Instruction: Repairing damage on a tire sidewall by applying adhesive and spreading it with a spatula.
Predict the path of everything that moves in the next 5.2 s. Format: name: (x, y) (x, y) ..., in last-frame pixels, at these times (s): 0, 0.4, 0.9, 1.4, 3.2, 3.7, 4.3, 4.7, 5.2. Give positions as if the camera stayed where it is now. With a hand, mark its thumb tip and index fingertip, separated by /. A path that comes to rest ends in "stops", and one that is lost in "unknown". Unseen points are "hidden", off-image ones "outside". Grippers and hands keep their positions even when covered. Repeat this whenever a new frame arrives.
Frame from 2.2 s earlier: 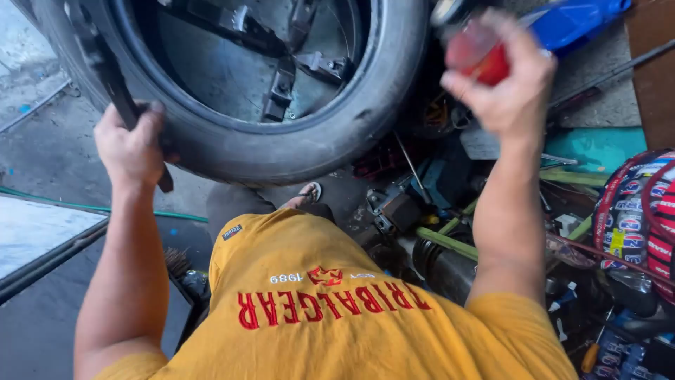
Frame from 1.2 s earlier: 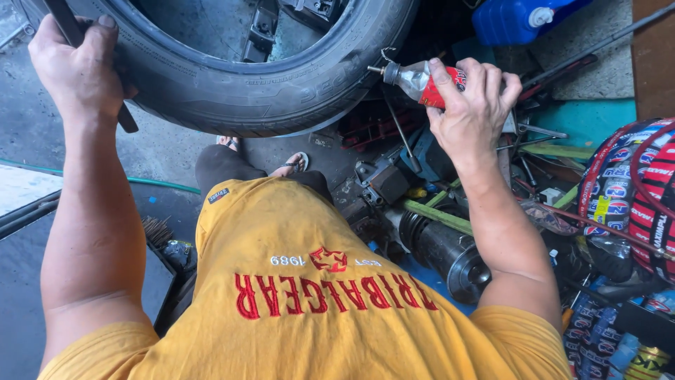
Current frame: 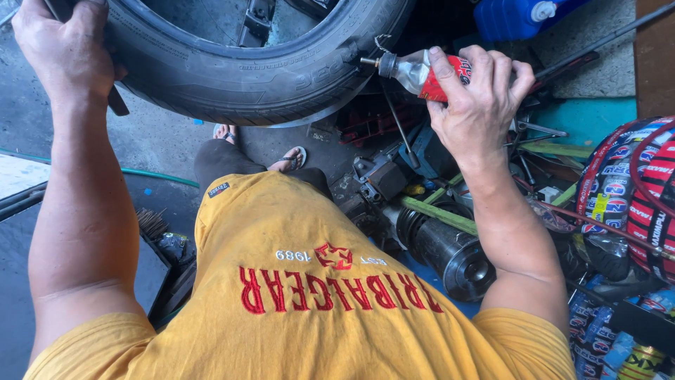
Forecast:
small plastic bottle with red label and nozzle: (427, 74) (430, 79) (443, 74) (447, 69) (446, 44) outside hidden hidden hidden
flat metal scraper with taped loop end: (74, 32) (76, 32) (78, 31) (92, 54) (75, 14) outside outside outside (390, 155)
left hand: outside/(83, 5) outside/(84, 2) outside/(81, 6) (92, 0)/(87, 33) outside/(85, 14) outside outside outside (359, 101)/(354, 95)
right hand: (435, 86)/(434, 48) (440, 90)/(437, 55) (449, 82)/(451, 49) (456, 74)/(457, 45) (443, 68)/(460, 18) outside unknown

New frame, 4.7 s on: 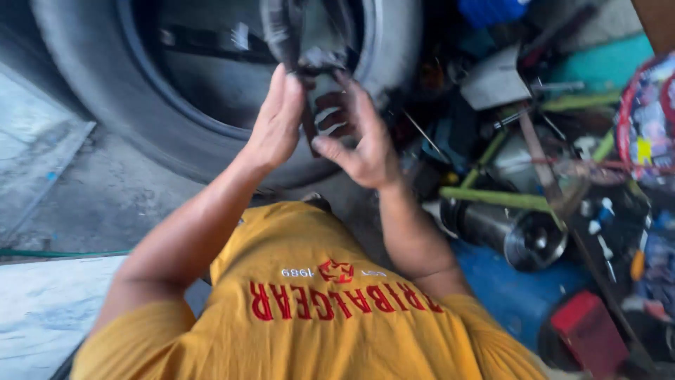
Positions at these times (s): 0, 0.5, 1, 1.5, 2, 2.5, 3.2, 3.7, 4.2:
flat metal scraper with taped loop end: (295, 72) (432, 171) (419, 176) (416, 161) (423, 158) (421, 169) (425, 173) (423, 170) (428, 169)
left hand: (297, 87)/(304, 64) (402, 145)/(394, 138) (376, 52)/(359, 71) (379, 56)/(362, 75) (416, 107)/(398, 102) (391, 80)/(378, 74) (411, 101)/(402, 102) (417, 113)/(383, 131) (401, 81)/(371, 94)
right hand: (319, 138)/(343, 75) (428, 190)/(435, 172) (406, 181)/(434, 163) (405, 165)/(429, 139) (408, 161)/(435, 136) (406, 170)/(433, 148) (409, 174)/(443, 156) (409, 173)/(442, 154) (414, 170)/(445, 149)

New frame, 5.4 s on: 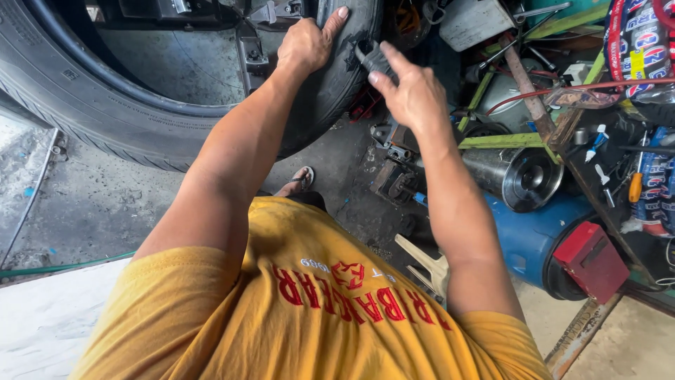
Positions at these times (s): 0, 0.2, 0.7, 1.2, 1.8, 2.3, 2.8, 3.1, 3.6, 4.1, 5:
flat metal scraper with taped loop end: (397, 84) (395, 102) (395, 83) (396, 97) (390, 111) (397, 78) (384, 108) (375, 123) (382, 85) (383, 107) (382, 115)
right hand: (371, 77)/(382, 44) (370, 89)/(379, 57) (372, 74)/(383, 42) (368, 87)/(374, 54) (365, 99)/(369, 65) (374, 75)/(385, 41) (368, 101)/(377, 68) (362, 114)/(375, 81) (375, 84)/(388, 57) (376, 97)/(383, 71) (372, 103)/(378, 74)

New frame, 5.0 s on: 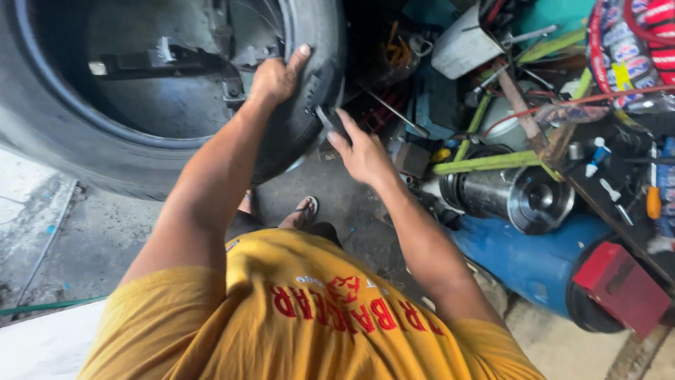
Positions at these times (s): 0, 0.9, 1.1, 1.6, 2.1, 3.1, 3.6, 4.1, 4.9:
flat metal scraper with taped loop end: (348, 141) (341, 147) (347, 118) (367, 123) (375, 86) (391, 62) (392, 48) (386, 53) (373, 88)
right hand: (335, 130)/(342, 105) (327, 137)/(335, 106) (334, 117)/(343, 88) (346, 123)/(348, 90) (346, 95)/(338, 66) (350, 78)/(340, 51) (346, 71)/(337, 41) (347, 75)/(336, 45) (342, 97)/(329, 66)

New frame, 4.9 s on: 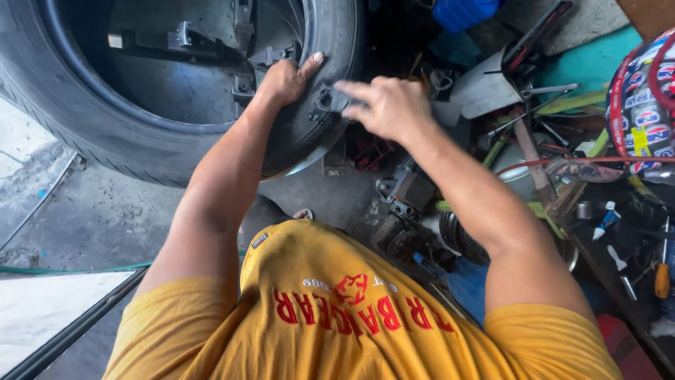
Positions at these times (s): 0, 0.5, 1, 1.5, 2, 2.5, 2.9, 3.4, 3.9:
flat metal scraper with taped loop end: (380, 104) (381, 108) (383, 99) (394, 81) (411, 70) (401, 82) (380, 110) (379, 112) (431, 76)
right hand: (346, 107)/(339, 75) (350, 109)/(345, 77) (350, 108)/(346, 78) (356, 93)/(353, 63) (357, 83)/(357, 54) (363, 95)/(359, 64) (356, 111)/(355, 82) (355, 111)/(353, 80) (415, 71)/(428, 41)

